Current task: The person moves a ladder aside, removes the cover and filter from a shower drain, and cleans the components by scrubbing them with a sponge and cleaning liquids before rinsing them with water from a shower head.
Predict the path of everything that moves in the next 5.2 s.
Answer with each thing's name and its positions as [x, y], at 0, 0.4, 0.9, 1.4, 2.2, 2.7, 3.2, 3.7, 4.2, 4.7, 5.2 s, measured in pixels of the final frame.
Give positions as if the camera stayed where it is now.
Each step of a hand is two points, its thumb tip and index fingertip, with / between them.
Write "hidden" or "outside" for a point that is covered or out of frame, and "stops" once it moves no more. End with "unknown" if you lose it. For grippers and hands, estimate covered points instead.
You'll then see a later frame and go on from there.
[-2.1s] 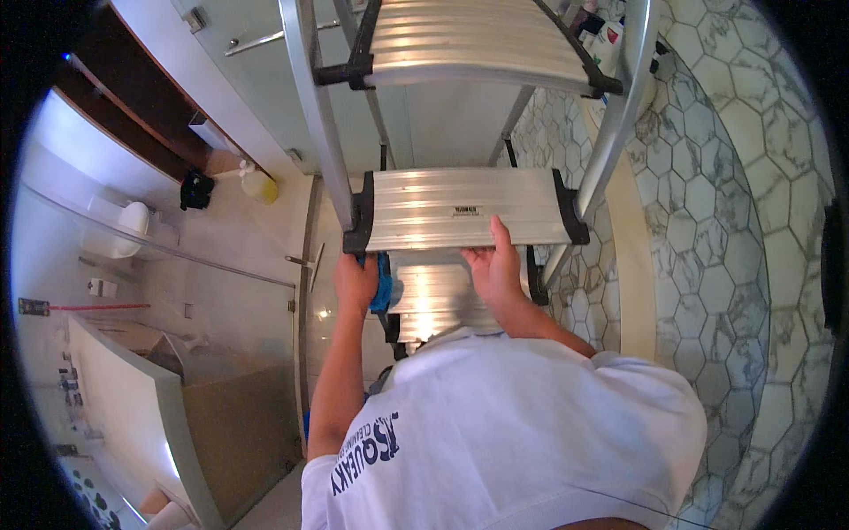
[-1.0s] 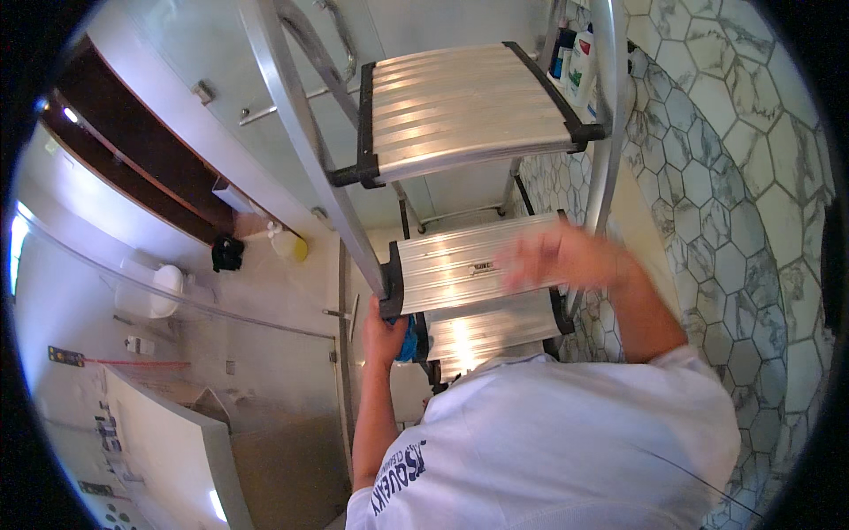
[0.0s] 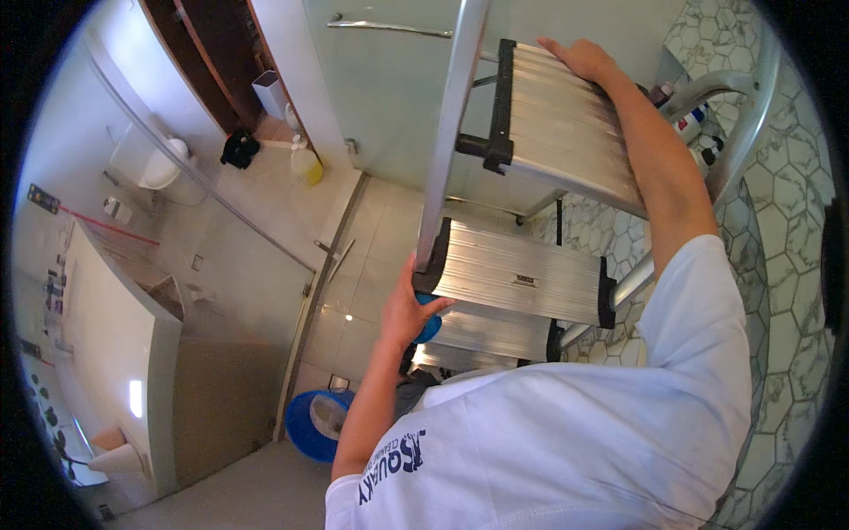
aluminum step ladder: [520, 272] [520, 271] [524, 267] [536, 289] [552, 339] [551, 320] [556, 288] [569, 192] [550, 174] [555, 178] [558, 177]
blue cloth: [428, 319] [418, 324] [418, 317] [421, 333] [393, 266] [415, 258] [449, 162] [473, 98] [492, 87] [386, 170] [354, 255]
left hand: [452, 303]/[413, 257] [445, 293]/[422, 249] [439, 285]/[419, 251] [449, 304]/[420, 271] [414, 287]/[400, 151] [434, 280]/[446, 154] [432, 193]/[427, 174] [520, 61]/[512, 56] [542, 64]/[520, 57] [409, 140]/[402, 136] [369, 221]/[364, 223]
right hand: [539, 43]/[567, 59] [512, 42]/[529, 63] outside/[510, 7] outside outside [711, 319]/[707, 309] [705, 309]/[686, 301] [685, 248]/[675, 254] [624, 186]/[644, 203] [600, 168]/[624, 194] [612, 181]/[634, 203]

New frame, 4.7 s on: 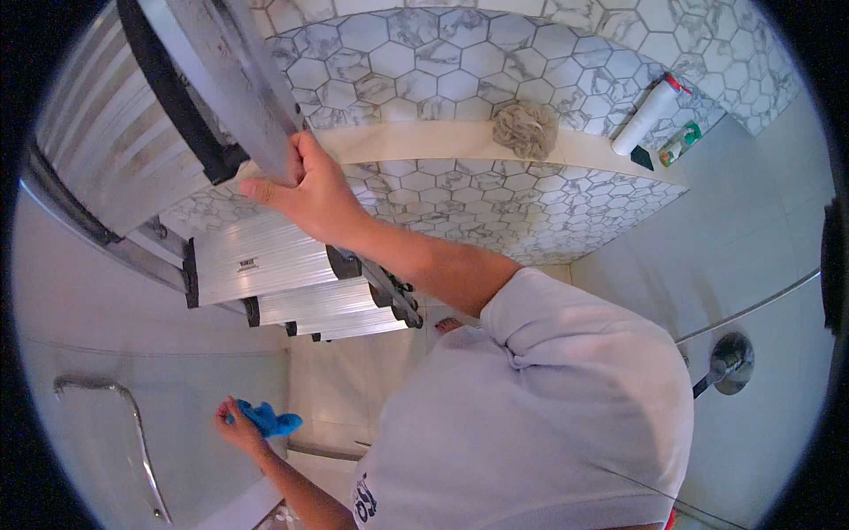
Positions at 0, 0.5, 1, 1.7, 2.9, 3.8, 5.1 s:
aluminum step ladder: [263, 254] [258, 246] [251, 256] [396, 404] stops
blue cloth: [267, 420] [361, 440] [367, 438] [344, 396] hidden hidden hidden
blue bucket: [543, 444] [543, 444] [543, 444] [543, 444] [543, 444] [543, 415] [421, 436]
left hand: [229, 398]/[226, 404] [323, 430]/[326, 434] [329, 443]/[335, 441] [316, 412]/[304, 408] [557, 385]/[563, 383] [571, 398]/[575, 396] [479, 409]/[479, 406]
right hand: [250, 194]/[280, 159] [266, 177]/[292, 145] [280, 187]/[304, 126] [341, 394]/[323, 396] [461, 394]/[446, 403] [509, 423]/[505, 431] [423, 406]/[418, 409]

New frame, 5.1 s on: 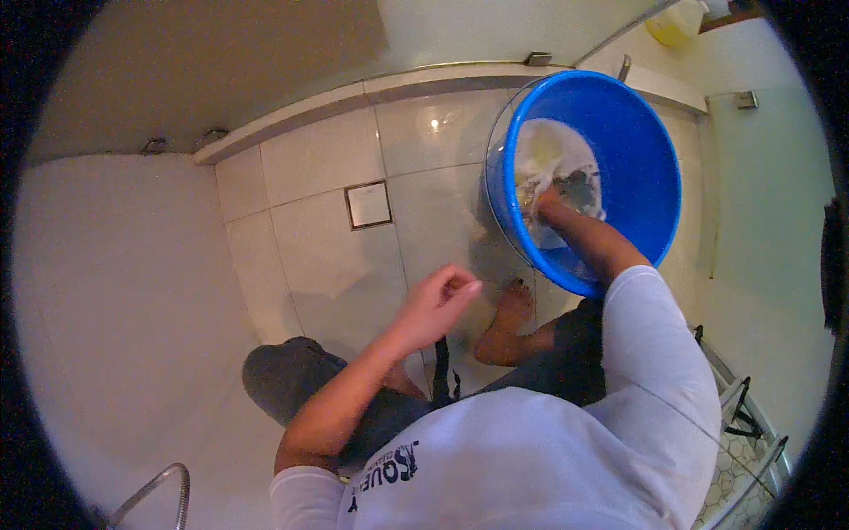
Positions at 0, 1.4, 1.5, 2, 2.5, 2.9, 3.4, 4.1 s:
left hand: [476, 288]/[468, 285] [389, 213]/[364, 191] [387, 212]/[354, 193] [386, 213]/[349, 184] [358, 226]/[354, 211] [367, 233]/[365, 220] [272, 235]/[277, 223] [243, 238]/[257, 223]
right hand: [528, 208]/[532, 200] [523, 230]/[527, 227] [525, 230]/[528, 227] [517, 220]/[524, 218] [523, 210]/[530, 208] [522, 211]/[527, 209] [538, 191]/[539, 174] [368, 232]/[369, 228]

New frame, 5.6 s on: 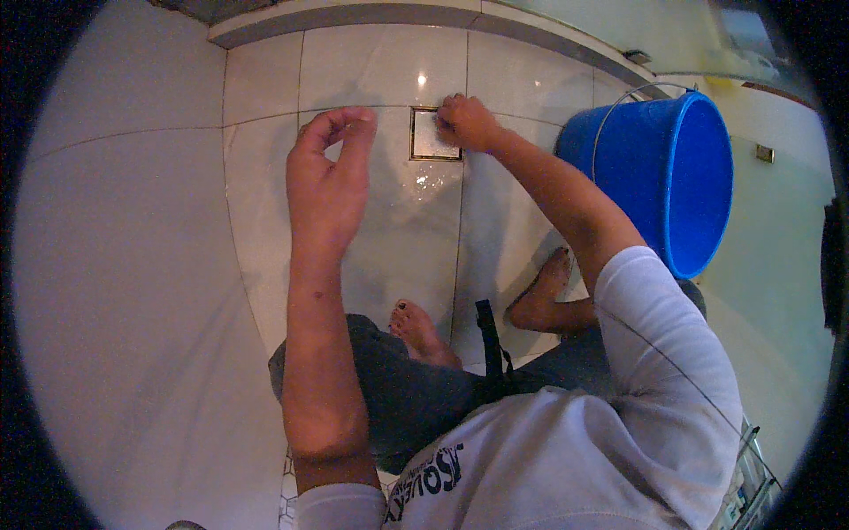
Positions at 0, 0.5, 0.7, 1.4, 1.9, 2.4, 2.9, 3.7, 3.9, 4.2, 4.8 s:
left hand: [367, 115]/[359, 119] [376, 118]/[365, 121] [375, 121]/[362, 123] [375, 121]/[369, 122] [343, 131]/[335, 132] [381, 201]/[366, 194] [445, 498]/[397, 459] outside outside outside unknown
right hand: [445, 130]/[444, 119] [437, 155]/[423, 138] [437, 155]/[421, 140] [445, 167]/[446, 160] [464, 180]/[463, 162] [650, 244]/[661, 210] [615, 272]/[630, 233] [791, 225]/[780, 224] [811, 213]/[798, 209] [803, 301]/[794, 286] [782, 322]/[778, 321]

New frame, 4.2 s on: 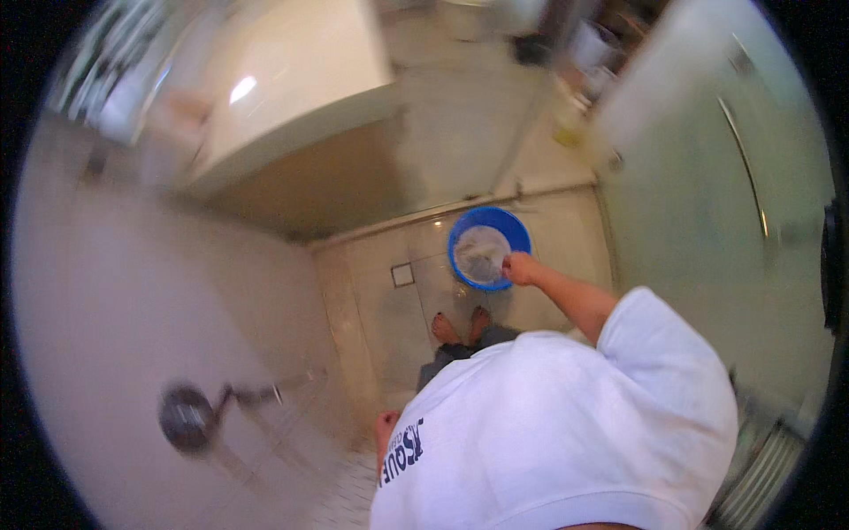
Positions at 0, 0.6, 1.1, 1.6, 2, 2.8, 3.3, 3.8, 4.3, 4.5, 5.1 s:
thin stick tool: hidden hidden hidden hidden hidden hidden hidden [554, 53] [573, 64] [572, 95] [591, 156]
left hand: [394, 411]/[395, 411] [425, 262]/[421, 266] [529, 221]/[518, 229] [540, 135]/[539, 146] [507, 106]/[506, 117] [510, 71]/[510, 79] [491, 81]/[488, 91] [496, 80]/[498, 87] [478, 44]/[472, 50] [503, 31]/[497, 33] [594, 65]/[591, 68]
right hand: [502, 273]/[506, 270] [622, 278]/[629, 279] [642, 225]/[644, 230] [626, 166]/[627, 172] [589, 91]/[591, 95] [548, 58]/[553, 56] [551, 57]/[554, 59] [558, 53]/[560, 54] [578, 65]/[576, 66] [578, 98]/[576, 103] [592, 155]/[585, 158]

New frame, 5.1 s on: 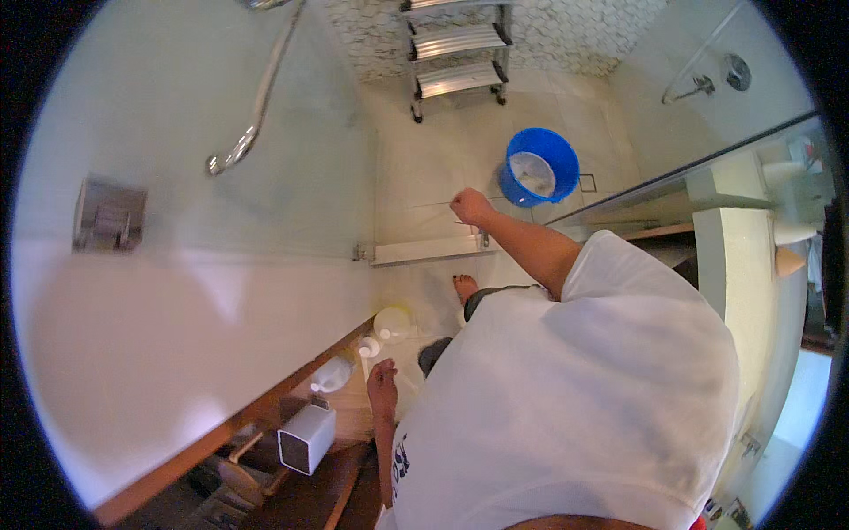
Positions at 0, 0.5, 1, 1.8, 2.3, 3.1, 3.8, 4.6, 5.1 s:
thin stick tool: [451, 205] [524, 120] [551, 154] [585, 130] [579, 141] [579, 169] [579, 179] [575, 173] [573, 173]
left hand: [387, 365]/[390, 363] [394, 190]/[399, 197] [403, 68]/[407, 76] unknown
right hand: [452, 204]/[458, 206] [518, 131]/[519, 132] [554, 157]/[553, 162] [589, 136]/[586, 135] [569, 139]/[564, 143] [572, 159]/[569, 162] [575, 175]/[572, 177] [569, 165]/[566, 168] [565, 164]/[563, 166]

